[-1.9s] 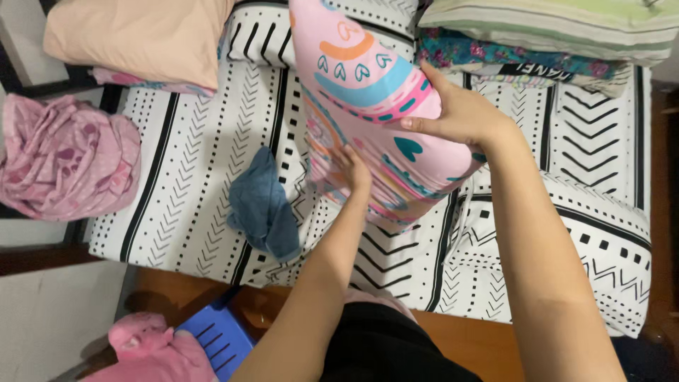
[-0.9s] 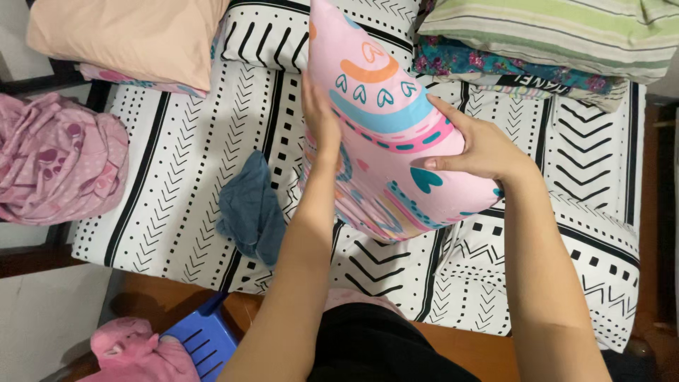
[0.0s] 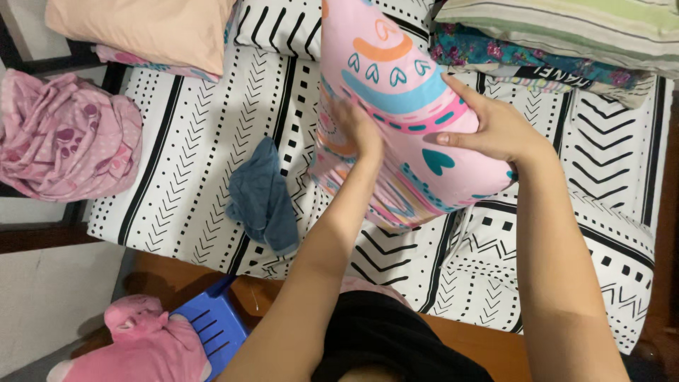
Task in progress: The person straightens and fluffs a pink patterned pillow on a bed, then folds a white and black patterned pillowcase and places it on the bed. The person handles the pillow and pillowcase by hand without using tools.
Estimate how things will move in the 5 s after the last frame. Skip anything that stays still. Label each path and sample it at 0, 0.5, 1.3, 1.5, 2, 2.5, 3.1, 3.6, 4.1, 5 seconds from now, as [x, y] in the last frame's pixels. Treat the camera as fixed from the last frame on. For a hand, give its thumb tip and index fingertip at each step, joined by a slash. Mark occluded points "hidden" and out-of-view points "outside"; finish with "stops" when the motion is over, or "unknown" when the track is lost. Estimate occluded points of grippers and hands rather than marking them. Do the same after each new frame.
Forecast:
pink rainbow-patterned pillow: [401, 122] [392, 127] [401, 125] [403, 125] [400, 131] [394, 124] [391, 131] [391, 160] [368, 141] [294, 110]
left hand: [354, 105]/[334, 98] [338, 140]/[341, 142] [322, 47]/[326, 32] [338, 62]/[327, 43] [397, 76]/[377, 48] [358, 114]/[338, 106] [358, 117]/[346, 110] [410, 127]/[386, 105] [367, 115]/[345, 129] [224, 77]/[217, 99]
right hand: [435, 151]/[443, 80] [431, 144]/[438, 77] [438, 152]/[443, 85] [440, 152]/[446, 84] [440, 153]/[449, 85] [428, 150]/[438, 85] [426, 175]/[432, 99] [404, 141]/[422, 110] [453, 144]/[490, 135] [389, 123]/[390, 116]

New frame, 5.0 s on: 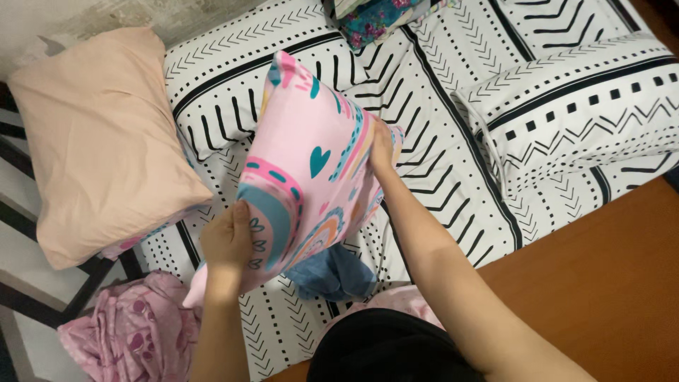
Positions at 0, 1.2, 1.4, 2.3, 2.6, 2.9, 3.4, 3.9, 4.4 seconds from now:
pink rainbow-patterned pillow: [302, 175] [301, 173] [301, 174] [328, 177] [329, 200] [334, 204] [345, 190] [370, 185] [417, 182]
left hand: [244, 203]/[247, 221] [238, 203]/[242, 222] [245, 207]/[250, 227] [293, 200]/[293, 217] [300, 187]/[297, 204] [305, 185]/[297, 199] [389, 196]/[400, 172] [367, 144]/[336, 125] [356, 157]/[320, 144]
right hand: [377, 118]/[371, 111] [332, 110]/[324, 86] [359, 115]/[352, 99] [387, 124]/[363, 113] [324, 114]/[329, 67] [342, 138]/[354, 105] [405, 155]/[401, 105] [446, 158]/[438, 116] [480, 160]/[492, 158]

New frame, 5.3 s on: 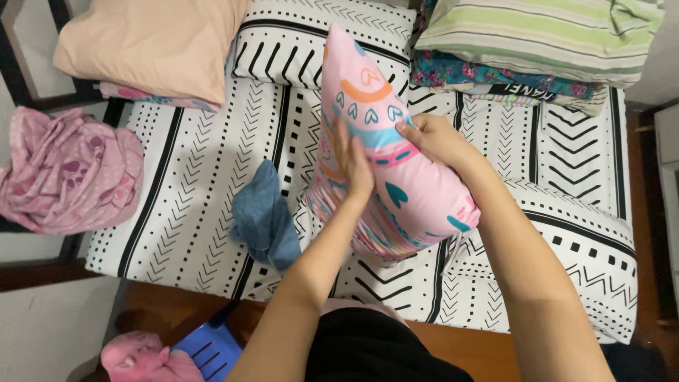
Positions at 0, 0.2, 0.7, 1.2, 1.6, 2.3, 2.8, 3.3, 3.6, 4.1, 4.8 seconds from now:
pink rainbow-patterned pillow: [382, 164] [379, 154] [418, 164] [418, 168] [411, 160] [406, 166] [402, 160] [395, 163] [387, 167] [389, 165] [388, 159]
left hand: [359, 135]/[349, 116] [339, 132]/[325, 123] [375, 149]/[372, 152] [374, 144]/[369, 135] [439, 114]/[433, 91] [417, 113]/[410, 88] [371, 153]/[373, 152] [345, 189]/[340, 191] [405, 172]/[394, 149] [375, 196]/[362, 189] [425, 177]/[411, 151]
right hand: [397, 125]/[403, 138] [408, 109]/[400, 121] [468, 147]/[479, 140] [439, 159]/[457, 126] [426, 166]/[464, 116] [424, 165]/[452, 119] [420, 160]/[448, 115] [428, 158]/[451, 116] [425, 151]/[444, 111] [427, 148]/[445, 108] [435, 126]/[455, 96]

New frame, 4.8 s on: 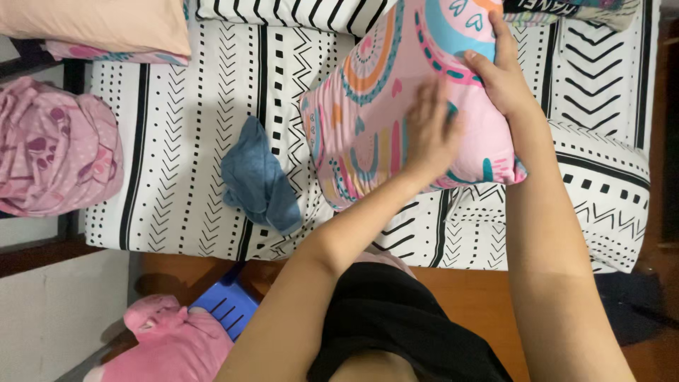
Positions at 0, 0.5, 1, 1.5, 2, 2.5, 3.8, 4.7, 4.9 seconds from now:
pink rainbow-patterned pillow: [412, 101] [406, 114] [417, 120] [411, 116] [402, 116] [394, 129] [397, 105] [410, 120] [416, 127]
left hand: [455, 121]/[439, 90] [343, 132]/[340, 135] [354, 100]/[343, 106] [398, 87]/[394, 63] [429, 80]/[430, 44] [437, 74]/[426, 33] [436, 96]/[435, 43] [444, 63]/[449, 27] [373, 69]/[367, 55]
right hand: [469, 58]/[496, 16] [424, 124]/[461, 55] [432, 134]/[478, 65] [431, 137]/[478, 74] [411, 133]/[454, 65] [404, 153]/[452, 84] [482, 98]/[464, 70] [429, 137]/[486, 82] [436, 146]/[494, 94]

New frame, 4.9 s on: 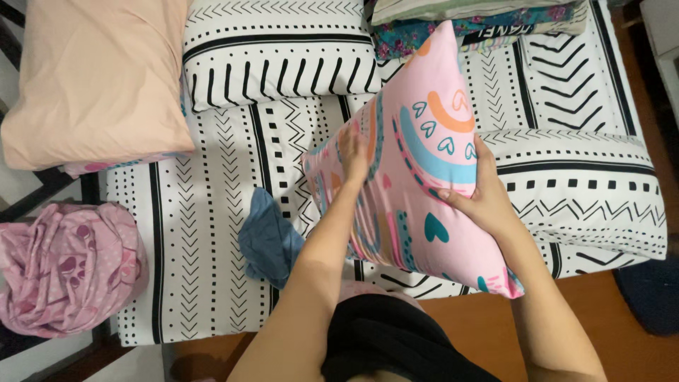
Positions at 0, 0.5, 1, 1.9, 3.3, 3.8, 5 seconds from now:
pink rainbow-patterned pillow: [414, 175] [402, 172] [395, 165] [388, 157] [386, 139] [373, 151] [375, 197]
left hand: [358, 130]/[349, 118] [388, 92]/[378, 69] [426, 109]/[408, 76] [382, 187]/[368, 164] [371, 198]/[355, 182] [340, 156]/[324, 127] [312, 102]/[326, 83]
right hand: [440, 195]/[478, 137] [422, 196]/[456, 134] [418, 202]/[453, 138] [445, 169]/[454, 133] [424, 165]/[437, 137] [377, 186]/[387, 151] [367, 253]/[371, 203]

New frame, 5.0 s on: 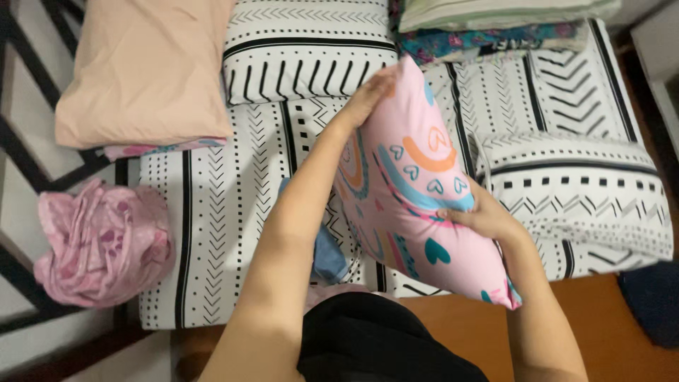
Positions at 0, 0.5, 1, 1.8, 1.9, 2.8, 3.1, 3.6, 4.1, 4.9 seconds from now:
pink rainbow-patterned pillow: [414, 191] [442, 151] [322, 105] [254, 128] [245, 119] [151, 82] [151, 82] [151, 82] [151, 82] hidden
left hand: [391, 83]/[397, 70] [425, 77]/[405, 70] [165, 87]/[153, 86] [165, 187]/[152, 172] [137, 165]/[119, 153] [182, 163]/[159, 127] [268, 215]/[258, 180] [465, 310]/[463, 270] [580, 290]/[577, 254] [606, 203]/[598, 175]
right hand: [441, 217]/[442, 174] [479, 208]/[470, 179] [377, 152]/[382, 134] [258, 160]/[268, 144] [249, 144]/[263, 131] [217, 177]/[242, 141] [317, 232]/[345, 202] [514, 360]/[524, 308] [659, 368]/[631, 320] [675, 223]/[647, 219]

